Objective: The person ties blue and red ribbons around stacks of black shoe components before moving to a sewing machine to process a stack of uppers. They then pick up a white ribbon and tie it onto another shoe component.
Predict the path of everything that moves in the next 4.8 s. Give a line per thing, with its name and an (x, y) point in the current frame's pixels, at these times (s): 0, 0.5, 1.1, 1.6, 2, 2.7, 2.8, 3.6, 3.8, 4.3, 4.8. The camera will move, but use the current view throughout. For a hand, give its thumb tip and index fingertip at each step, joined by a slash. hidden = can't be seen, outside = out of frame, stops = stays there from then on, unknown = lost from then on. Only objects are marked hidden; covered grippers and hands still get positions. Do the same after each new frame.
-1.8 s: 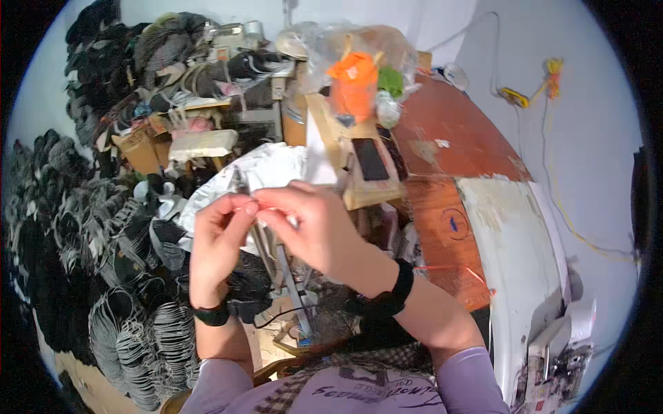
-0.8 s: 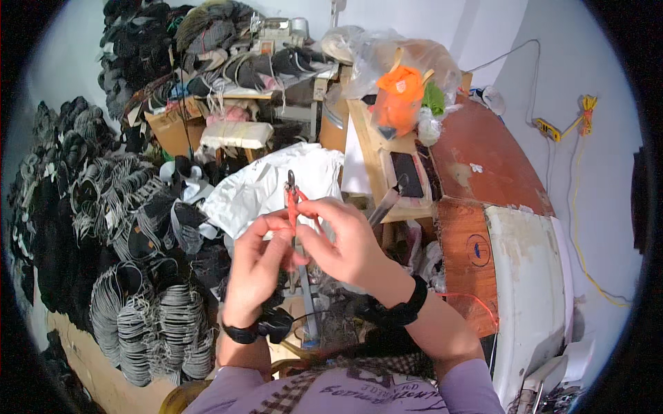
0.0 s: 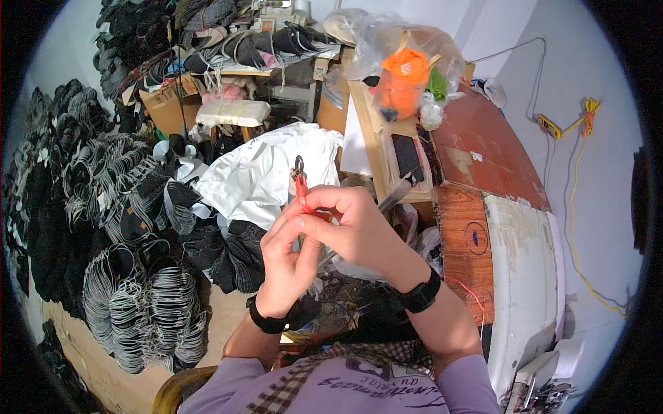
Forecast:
red ribbon: (301, 193) (298, 191) (296, 222) (287, 212) (297, 207) (328, 216) (328, 215) (359, 233) (382, 236) (284, 235) (341, 219)
white ribbon: hidden hidden hidden hidden hidden (478, 338) (478, 338) (478, 338) (475, 315) (465, 269) (473, 254)
left hand: (318, 226)/(317, 221) (253, 212)/(306, 206) (282, 214)/(288, 231) (288, 220)/(291, 212) (290, 218)/(290, 215) (282, 197)/(272, 187) (291, 188)/(277, 175) (338, 273)/(329, 240) (369, 267)/(365, 244) (297, 294)/(290, 292) (320, 285)/(311, 270)
right hand: (301, 221)/(295, 214) (310, 224)/(303, 212) (331, 238)/(327, 232) (299, 229)/(299, 210) (311, 176)/(310, 171) (318, 245)/(308, 245) (316, 250)/(307, 248) (322, 264)/(316, 258) (368, 267)/(365, 256) (568, 239)/(564, 227) (533, 220)/(529, 204)

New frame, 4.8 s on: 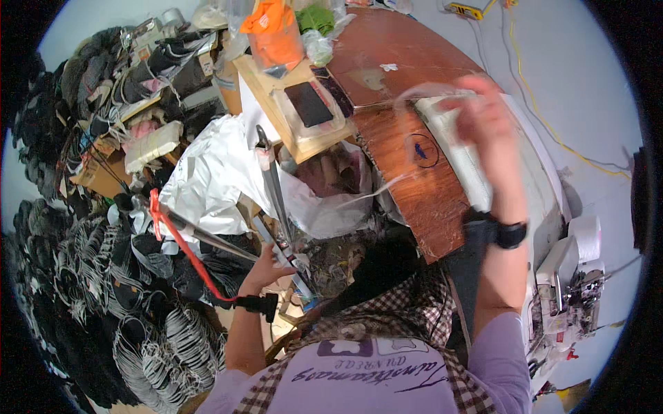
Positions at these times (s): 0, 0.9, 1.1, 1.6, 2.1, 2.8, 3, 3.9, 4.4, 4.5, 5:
white ribbon: (385, 187) (250, 122) (259, 121) (278, 169) (269, 156) (285, 122) (307, 111) hidden hidden hidden hidden
left hand: (290, 265)/(279, 254) (235, 137)/(233, 128) (249, 135)/(247, 125) (258, 141)/(275, 143) (267, 191)/(271, 194) (225, 124)/(224, 128) (257, 100)/(254, 105) (291, 70)/(275, 62) unknown
right hand: (470, 109)/(459, 92) (265, 121)/(256, 107) (276, 115)/(268, 106) (295, 170)/(293, 181) (269, 159)/(275, 170) (273, 126)/(282, 123) (279, 108)/(284, 102) (281, 153)/(287, 150) (513, 344)/(512, 333) (525, 370)/(523, 362) outside

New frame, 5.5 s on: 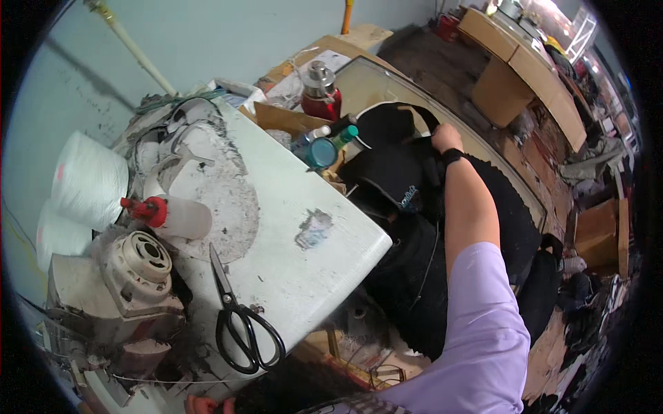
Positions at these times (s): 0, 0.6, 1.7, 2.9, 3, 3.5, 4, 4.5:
black shoe upper with white edging: (394, 121) (527, 147) outside outside outside outside outside outside
left hand: (227, 395)/(213, 408) (226, 389)/(215, 392) outside outside outside outside outside outside
right hand: (436, 136)/(434, 131) (540, 212)/(536, 198) outside outside outside outside outside outside

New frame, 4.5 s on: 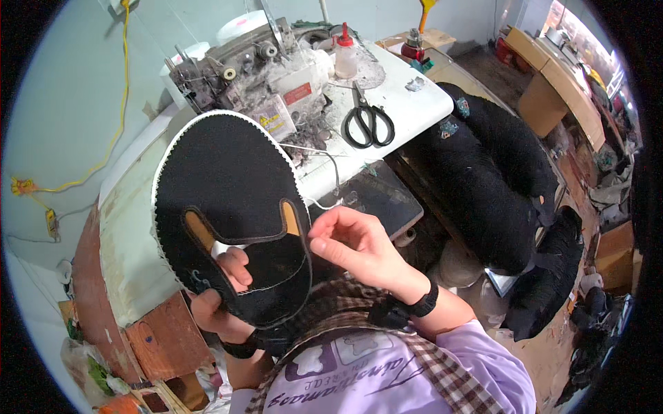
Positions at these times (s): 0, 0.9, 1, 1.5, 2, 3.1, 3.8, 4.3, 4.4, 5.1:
black shoe upper with white edging: (233, 212) (246, 217) (248, 220) (239, 226) (243, 221) (258, 228) (265, 232) (496, 119) (500, 100) (452, 79)
left hand: (210, 291)/(204, 247) (190, 274)/(193, 219) (191, 276)/(196, 225) (257, 280)/(237, 251) (267, 279)/(247, 253) (243, 253)/(239, 217) (227, 244)/(237, 210) (269, 232)/(268, 226) (268, 230)/(258, 218) (270, 226)/(248, 200)
right hand: (317, 242)/(318, 237) (315, 251)/(308, 238) (316, 251)/(308, 235) (299, 275)/(298, 266) (307, 271)/(306, 271) (321, 269)/(314, 265) (325, 277)/(315, 267) (542, 139)/(544, 120) (528, 105)/(529, 93) (460, 76)/(464, 69)

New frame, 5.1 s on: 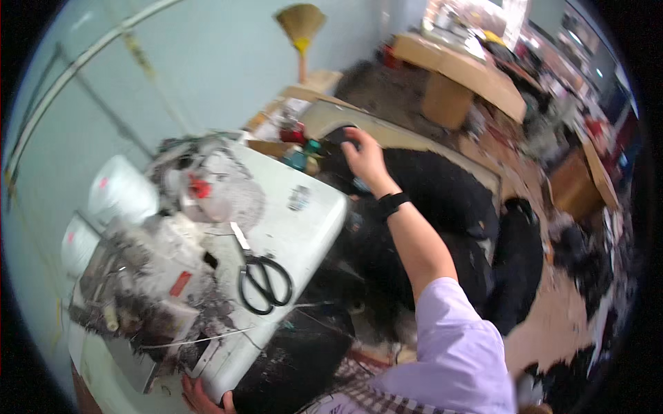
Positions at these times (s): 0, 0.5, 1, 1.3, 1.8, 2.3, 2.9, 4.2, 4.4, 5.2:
stack of black shoe uppers: (373, 238) (373, 238) (373, 238) (373, 238) (373, 238) (373, 238) (359, 237) (358, 234) (364, 232) (376, 226)
right hand: (343, 145)/(345, 132) (469, 268)/(481, 262) (458, 268)/(478, 262) (416, 265)/(429, 243) (374, 213)/(365, 193) (367, 220)/(347, 194) (374, 215)/(364, 195) (367, 217)/(361, 208) (375, 215)/(370, 201) (380, 216)/(379, 194)

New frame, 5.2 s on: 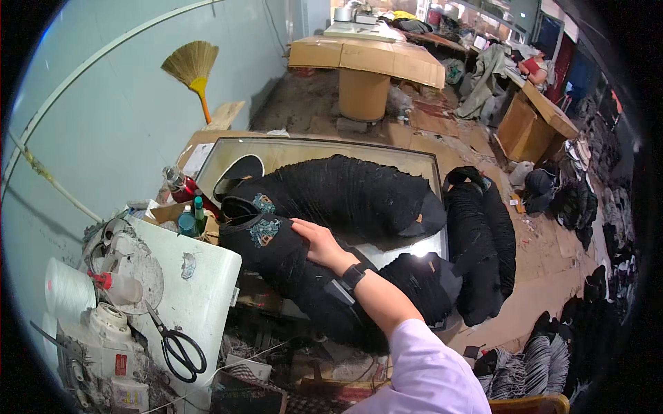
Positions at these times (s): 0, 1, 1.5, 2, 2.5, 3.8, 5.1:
stack of black shoe uppers: (290, 264) (310, 152) (369, 159) hidden outside hidden outside
right hand: (302, 246)/(292, 225) (346, 170)/(346, 151) (378, 88)/(350, 72) unknown

